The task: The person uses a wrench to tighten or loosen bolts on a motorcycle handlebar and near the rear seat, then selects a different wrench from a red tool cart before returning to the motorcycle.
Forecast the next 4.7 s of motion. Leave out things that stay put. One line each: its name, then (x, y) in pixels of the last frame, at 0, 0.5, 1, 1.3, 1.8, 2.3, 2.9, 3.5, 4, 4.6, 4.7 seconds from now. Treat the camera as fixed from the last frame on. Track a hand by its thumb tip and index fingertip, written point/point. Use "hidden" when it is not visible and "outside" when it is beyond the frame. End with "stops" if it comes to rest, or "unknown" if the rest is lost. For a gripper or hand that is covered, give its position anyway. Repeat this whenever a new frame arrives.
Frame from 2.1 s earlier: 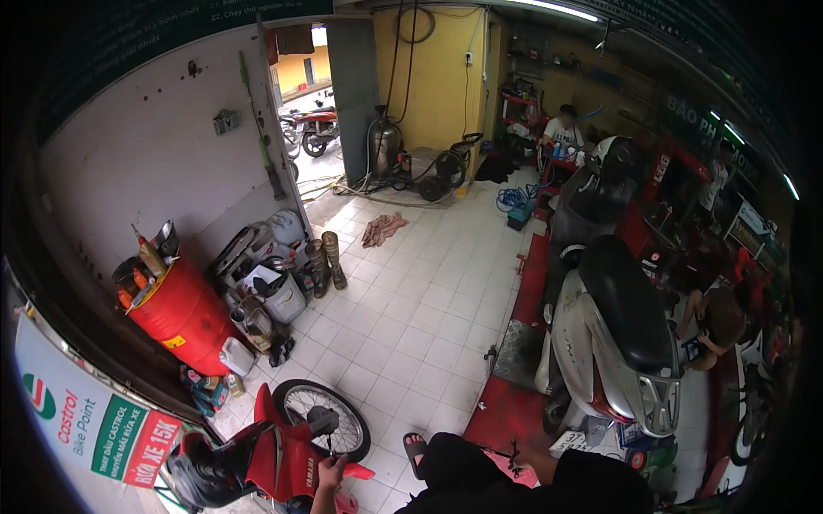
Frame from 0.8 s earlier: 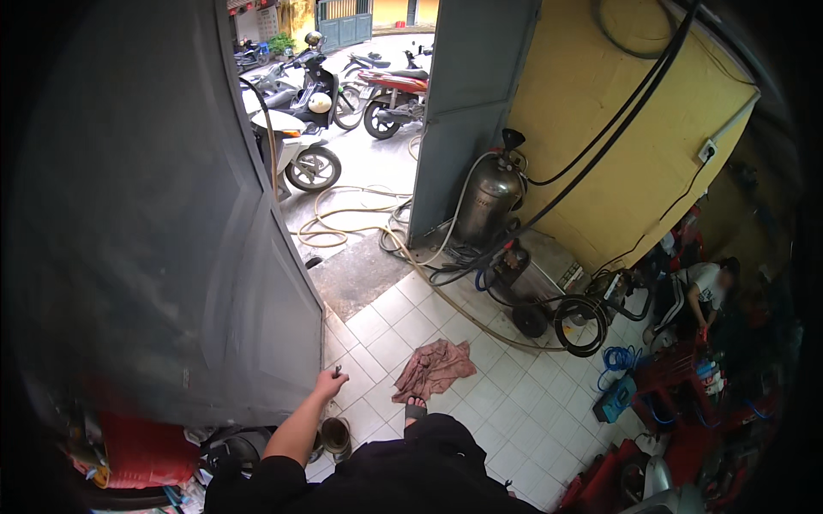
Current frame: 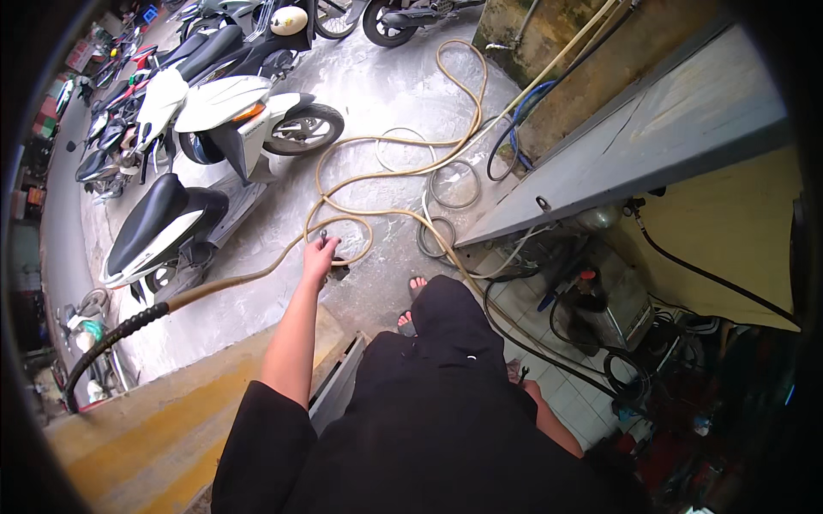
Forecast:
small silver combination wrench: (323, 239) (331, 104) (342, 37) outside outside outside outside outside outside outside outside
silver combination wrench: (522, 378) (498, 240) (461, 119) (447, 31) outside hidden hidden outside outside stops
left hand: (336, 239)/(338, 244) (314, 222)/(307, 228) (349, 37)/(348, 42) outside outside outside outside outside outside outside outside
right hand: (511, 392)/(512, 388) (490, 294)/(490, 291) (461, 119)/(461, 115) (448, 34)/(447, 32) outside outside outside outside outside outside outside

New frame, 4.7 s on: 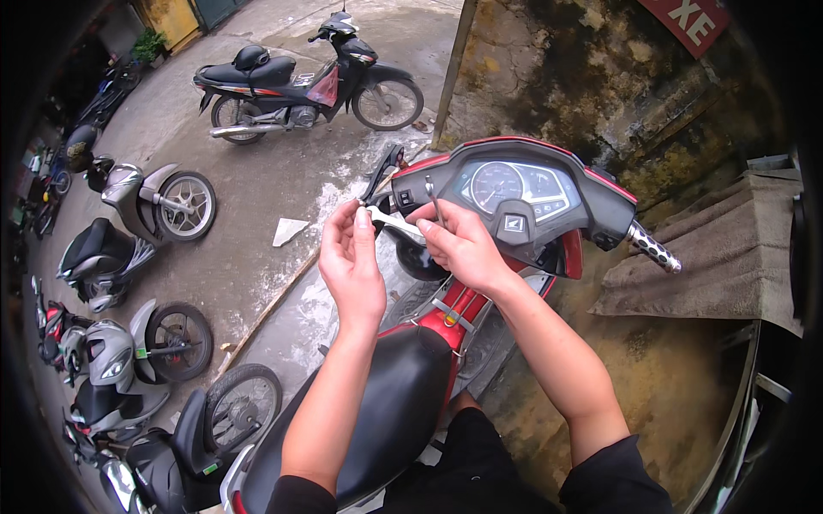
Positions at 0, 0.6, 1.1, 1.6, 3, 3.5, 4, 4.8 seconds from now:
small silver combination wrench: (395, 222) (313, 231) hidden hidden hidden hidden hidden hidden
silver combination wrench: (435, 203) (411, 194) (408, 152) (407, 163) (401, 163) (401, 165) (403, 170) (405, 163)
left hand: (362, 214)/(354, 199) (297, 198)/(316, 200) (392, 148)/(392, 160) (402, 147)/(398, 158) (401, 135)/(398, 143) (409, 132)/(393, 134) (405, 137)/(394, 128) (409, 127)/(403, 136)
right hand: (422, 225)/(412, 224) (427, 199)/(426, 193) (422, 172)/(421, 165) (421, 176)/(424, 176) (412, 178)/(421, 184) (404, 174)/(409, 169) stops

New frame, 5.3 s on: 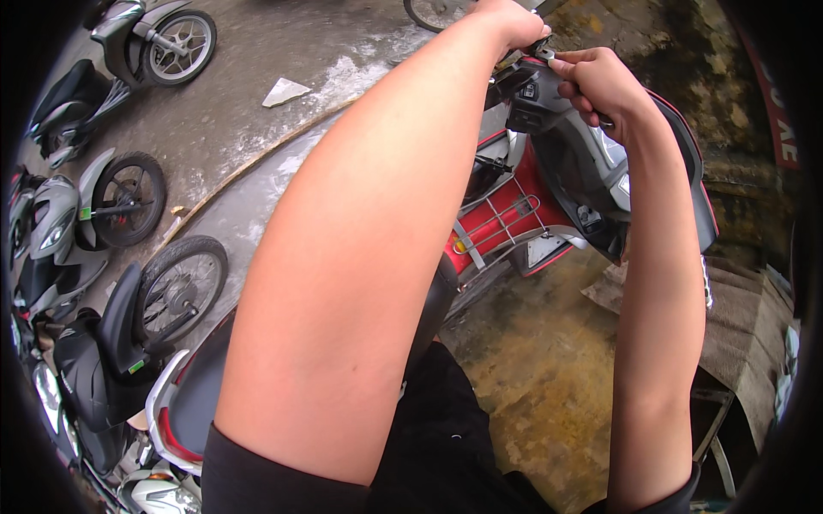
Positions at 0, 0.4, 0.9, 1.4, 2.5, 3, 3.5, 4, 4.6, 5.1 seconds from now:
small silver combination wrench: hidden hidden (279, 484) (352, 513) outside outside outside outside outside outside
silver combination wrench: (550, 59) (638, 116) (281, 489) hidden hidden outside outside outside outside outside
left hand: (546, 36)/(522, 35) (438, 57)/(403, 57) (278, 485)/(290, 481) (339, 509)/(347, 510) outside outside outside outside outside outside
right hand: (554, 64)/(552, 61) (634, 124)/(618, 117) (283, 495)/(267, 476) (292, 452)/(286, 444) outside outside outside outside outside outside

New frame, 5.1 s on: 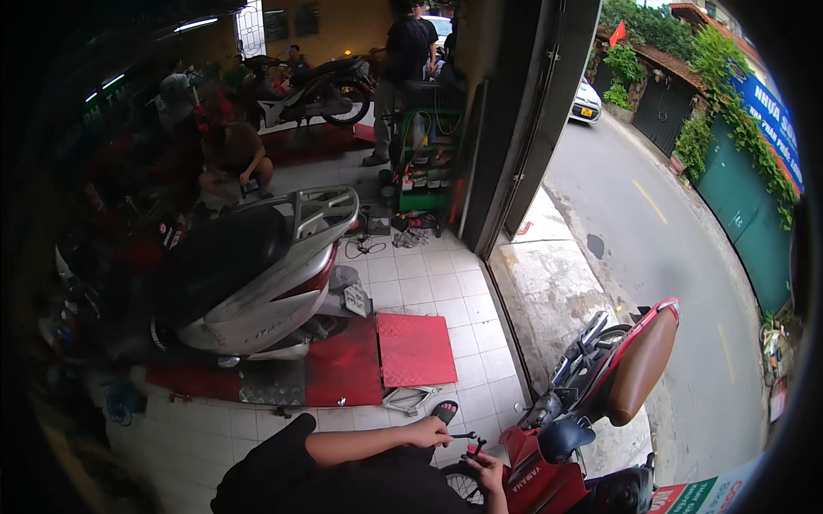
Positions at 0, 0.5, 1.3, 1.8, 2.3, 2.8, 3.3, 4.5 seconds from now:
small silver combination wrench: (457, 437) (483, 242) (366, 156) (271, 150) (253, 133) (267, 111) (241, 106) (180, 141)
silver combination wrench: (477, 452) (443, 309) (403, 159) (275, 159) (290, 130) (300, 112) (273, 101) (208, 121)
left hand: (448, 439)/(441, 443) (480, 263)/(480, 269) (374, 174)/(378, 177) (277, 168)/(280, 170) (257, 147)/(259, 147) (273, 122)/(274, 123) (245, 115)/(245, 116) (184, 148)/(182, 150)
right hand: (467, 460)/(468, 453) (549, 354)/(547, 353) (410, 166)/(411, 168) (283, 162)/(283, 167) (281, 140)/(284, 142) (301, 114)/(302, 115) (275, 102)/(275, 103) (211, 122)/(212, 123)

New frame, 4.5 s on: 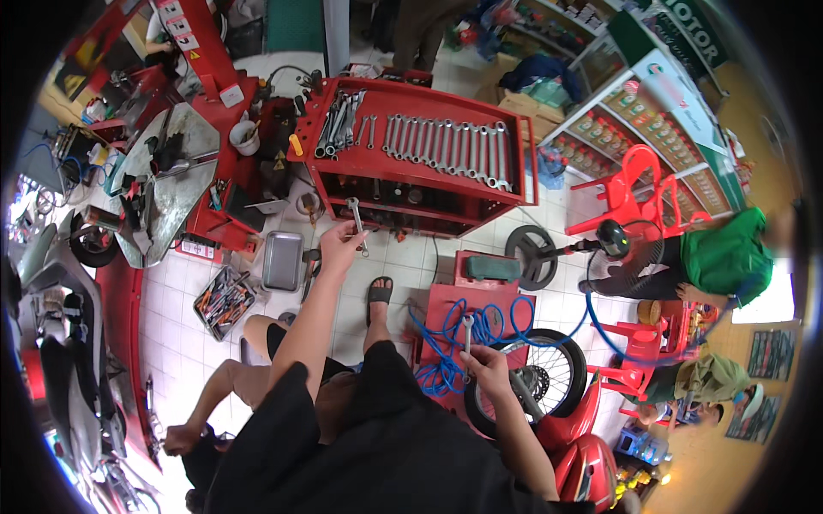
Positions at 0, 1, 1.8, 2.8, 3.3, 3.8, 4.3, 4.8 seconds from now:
small silver combination wrench: (359, 226) hidden (356, 137) (368, 139) stops
silver combination wrench: (468, 342) (399, 162) (379, 135) (392, 134) (388, 132) (393, 138) stops
larger silver combination wrench: (405, 137) (405, 137) (405, 137) (409, 130) (437, 180) (401, 161) (410, 167) (365, 163)
left hand: (364, 235)/(362, 226) (361, 146)/(355, 144) (357, 148)/(352, 146) (369, 149)/(364, 150) (386, 144)/(383, 144) (360, 143)/(357, 144) (361, 146)/(358, 142) (375, 162)/(382, 173)
right hand: (463, 355)/(463, 355) (398, 163)/(401, 168) (377, 144)/(383, 144) (402, 127)/(411, 138) (440, 169)/(437, 179) (405, 155)/(404, 161) (413, 162)/(411, 168) (371, 162)/(365, 168)

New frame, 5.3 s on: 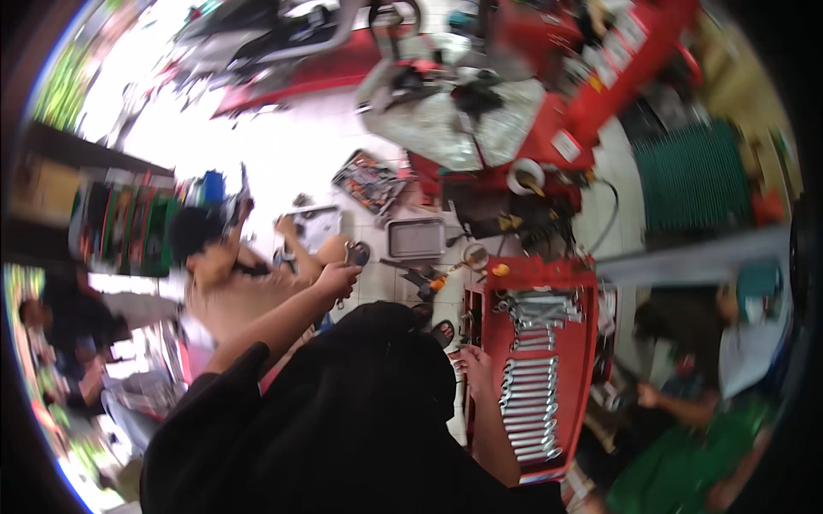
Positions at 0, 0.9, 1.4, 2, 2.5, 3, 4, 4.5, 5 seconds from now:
larger silver combination wrench: (463, 360) (421, 292) (411, 245) (260, 58) (226, 68) (168, 96) (152, 77) (202, 32) outside
left hand: (361, 267)/(357, 274) (320, 262)/(327, 264) (285, 155)/(293, 156) (219, 163)/(224, 161) (191, 105)/(198, 103) (160, 96)/(168, 94) (153, 75)/(155, 76) (200, 32)/(201, 34) outside
right hand: (463, 349)/(459, 347) (414, 275)/(410, 289) (409, 227)/(402, 243) (258, 60)/(260, 65) (224, 66)/(226, 70) (168, 92)/(168, 97) (150, 80)/(152, 82) (211, 33)/(215, 34) outside

